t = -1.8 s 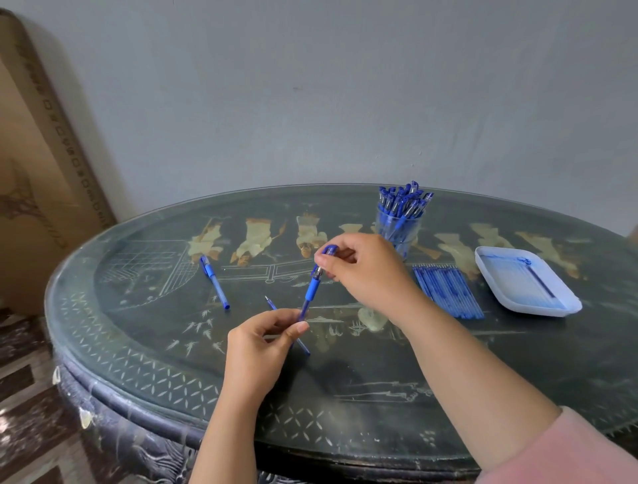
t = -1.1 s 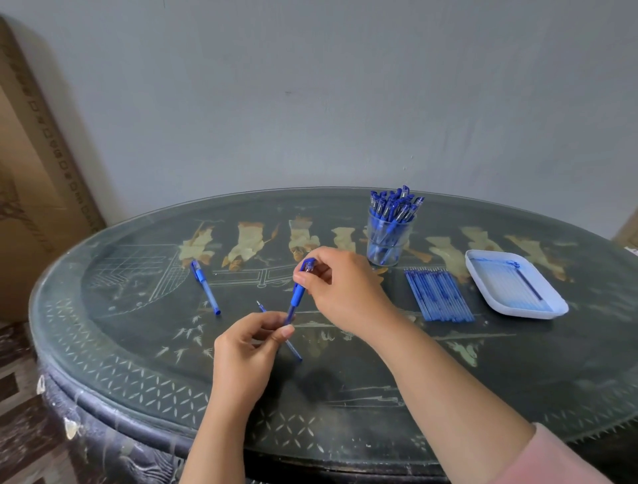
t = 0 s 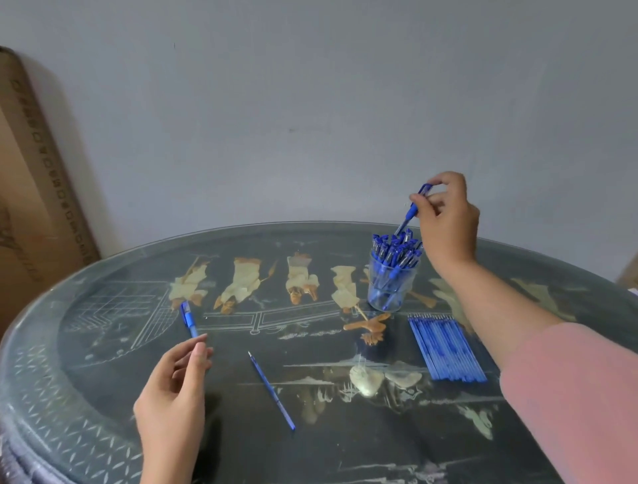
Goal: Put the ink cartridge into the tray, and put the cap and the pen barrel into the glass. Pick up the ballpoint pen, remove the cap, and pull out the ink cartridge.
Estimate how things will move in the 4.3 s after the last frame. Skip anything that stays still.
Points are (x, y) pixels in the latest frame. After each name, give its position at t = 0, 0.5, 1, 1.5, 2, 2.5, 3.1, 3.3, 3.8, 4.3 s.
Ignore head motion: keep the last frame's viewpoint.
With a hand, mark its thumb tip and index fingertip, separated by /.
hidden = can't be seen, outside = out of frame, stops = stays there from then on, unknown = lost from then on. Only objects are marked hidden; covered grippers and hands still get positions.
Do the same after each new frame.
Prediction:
blue capped ballpoint pen: (410, 215) (397, 258) hidden hidden hidden hidden hidden hidden hidden hidden
clear pen barrel with blue grip: (192, 328) (192, 328) (192, 328) (199, 338) (259, 353) (373, 394) (383, 395) (385, 398) (403, 383) (398, 389)
clear pen cap with blue clip: (185, 309) (185, 309) (185, 309) (183, 313) (215, 333) (317, 391) (327, 396) (331, 399) (329, 386) (337, 394)
small metal pen tip cone: hidden hidden hidden hidden hidden hidden hidden hidden (359, 370) (352, 386)
left hand: (200, 349)/(208, 340) (203, 345)/(211, 338) (160, 358)/(168, 353) (144, 366)/(147, 359) (170, 359)/(168, 350) (321, 404)/(333, 388) (330, 393)/(333, 407) (335, 397)/(336, 422) (329, 393)/(328, 382) (352, 403)/(350, 377)
right hand: (416, 197)/(429, 190) (400, 220)/(405, 240) (262, 317)/(261, 326) (201, 376)/(215, 375) (283, 379)/(289, 383) (394, 411)/(396, 399) (373, 398)/(366, 396) (373, 399)/(365, 398) (394, 381)/(379, 368) (381, 392)/(369, 380)

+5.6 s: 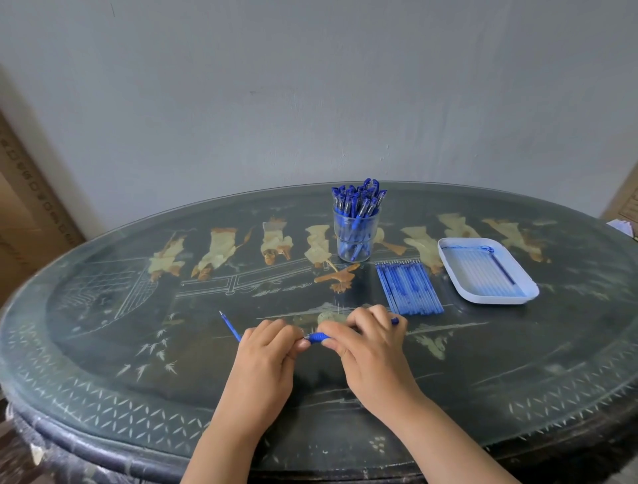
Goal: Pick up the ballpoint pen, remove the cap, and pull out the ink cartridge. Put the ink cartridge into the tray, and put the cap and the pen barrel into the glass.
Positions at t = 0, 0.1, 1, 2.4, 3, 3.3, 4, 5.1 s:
clear pen barrel with blue grip: (347, 331) (346, 332) (350, 327) (364, 318) (366, 317) (336, 325) (313, 338) (254, 309)
pale blue ink cartridge: hidden hidden hidden hidden hidden hidden (353, 261) (382, 287)
left hand: (297, 335)/(299, 348) (299, 332)/(296, 358) (313, 343)/(306, 314) (298, 355)/(306, 350) (305, 351)/(307, 337) (332, 352)/(312, 328) (318, 362)/(314, 348) (266, 319)/(258, 315)
right hand: (332, 334)/(325, 332) (331, 335)/(323, 333) (333, 331)/(324, 324) (353, 320)/(340, 310) (353, 316)/(344, 304) (324, 314)/(324, 307) (378, 222)/(368, 224) (371, 272)/(377, 273)

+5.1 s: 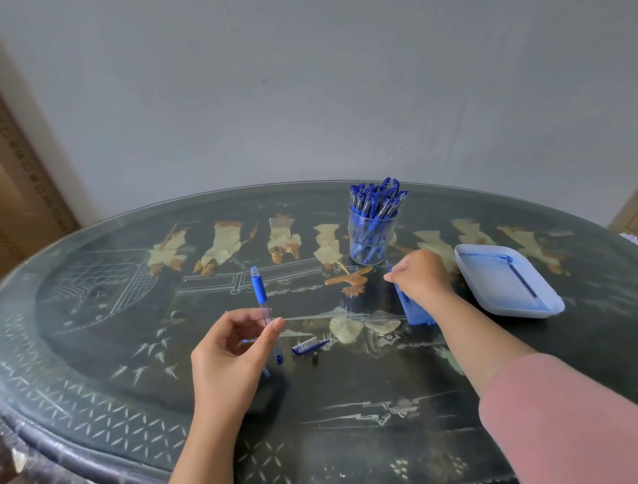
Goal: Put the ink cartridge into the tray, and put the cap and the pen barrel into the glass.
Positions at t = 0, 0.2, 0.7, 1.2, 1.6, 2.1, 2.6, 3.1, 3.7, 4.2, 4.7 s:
clear pen barrel with blue grip: (267, 313) (269, 315) (271, 316) (270, 317) (276, 319) (283, 318) (286, 323) (285, 324) (280, 320) (280, 317) (287, 319)
small metal pen tip cone: (315, 358) (315, 358) (315, 358) (315, 358) (315, 358) (315, 358) (315, 358) (315, 358) (315, 358) (312, 361) (308, 254)
dark blue ink cartridge: (522, 280) (522, 280) (522, 280) (522, 277) (521, 274) (502, 246) (328, 227) (309, 223) (284, 252) (280, 311) hidden
left hand: (280, 325)/(271, 319) (281, 325)/(273, 319) (283, 328)/(275, 321) (284, 330)/(274, 325) (291, 335)/(280, 325) (295, 333)/(289, 327) (294, 339)/(288, 325) (293, 339)/(288, 325) (288, 335)/(282, 321) (289, 335)/(281, 321) (294, 338)/(288, 324)
right hand: (385, 277)/(391, 278) (386, 279)/(394, 280) (386, 279)/(393, 279) (486, 266)/(481, 270) (528, 292)/(525, 287) (516, 265)/(512, 263) (315, 250)/(308, 241) (302, 248)/(296, 238) (280, 274)/(277, 274) (301, 359)/(314, 350) (310, 261)/(298, 249)

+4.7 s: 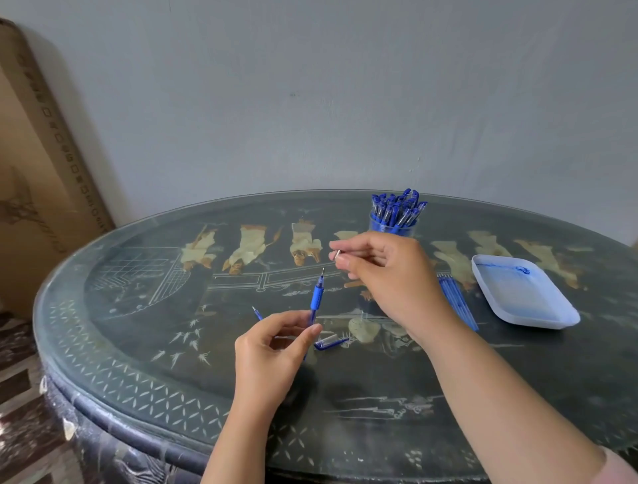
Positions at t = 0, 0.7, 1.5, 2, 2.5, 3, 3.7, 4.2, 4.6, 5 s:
clear pen barrel with blue grip: (312, 314) (312, 315) (311, 314) (311, 317) (309, 318) (302, 313) (312, 318) (327, 329) (325, 329) (320, 333)
clear pen cap with blue clip: (331, 342) (331, 342) (331, 342) (331, 342) (331, 342) (331, 342) (370, 266) (332, 261) (330, 269) (324, 284)
small metal pen tip cone: (336, 255) (321, 275) (320, 272) (321, 275) (319, 277) (300, 269) (303, 268) (332, 281) hidden hidden
left hand: (318, 332)/(313, 319) (318, 333)/(313, 319) (317, 332)/(312, 318) (318, 334)/(313, 319) (318, 333)/(312, 318) (310, 328)/(304, 316) (313, 332)/(320, 319) (328, 345)/(334, 333) (326, 342)/(333, 331) (318, 347)/(326, 340)
right hand: (337, 261)/(328, 250) (303, 281)/(321, 274) (313, 277)/(312, 261) (312, 277)/(324, 275) (310, 277)/(318, 283) (337, 282)/(331, 277) (363, 273)/(367, 248) (327, 257)/(324, 244) (324, 268)/(321, 255) (314, 287)/(316, 279)

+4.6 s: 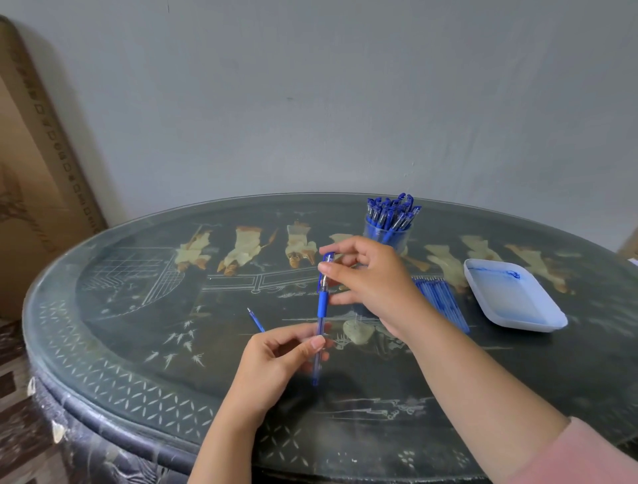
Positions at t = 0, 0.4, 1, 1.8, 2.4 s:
clear pen barrel with blue grip: (320, 330) (316, 334) (346, 294) (395, 209) (395, 229)
clear pen cap with blue clip: (326, 270) (320, 286) (369, 245) (402, 175) (407, 202)
left hand: (321, 343)/(329, 332) (313, 349)/(321, 341) (276, 311)/(289, 306) (247, 304)/(252, 296) (246, 304)/(253, 297)
right hand: (320, 270)/(318, 257) (310, 289)/(312, 281) (357, 260)/(362, 227) (402, 178)/(401, 165) (393, 192)/(392, 204)

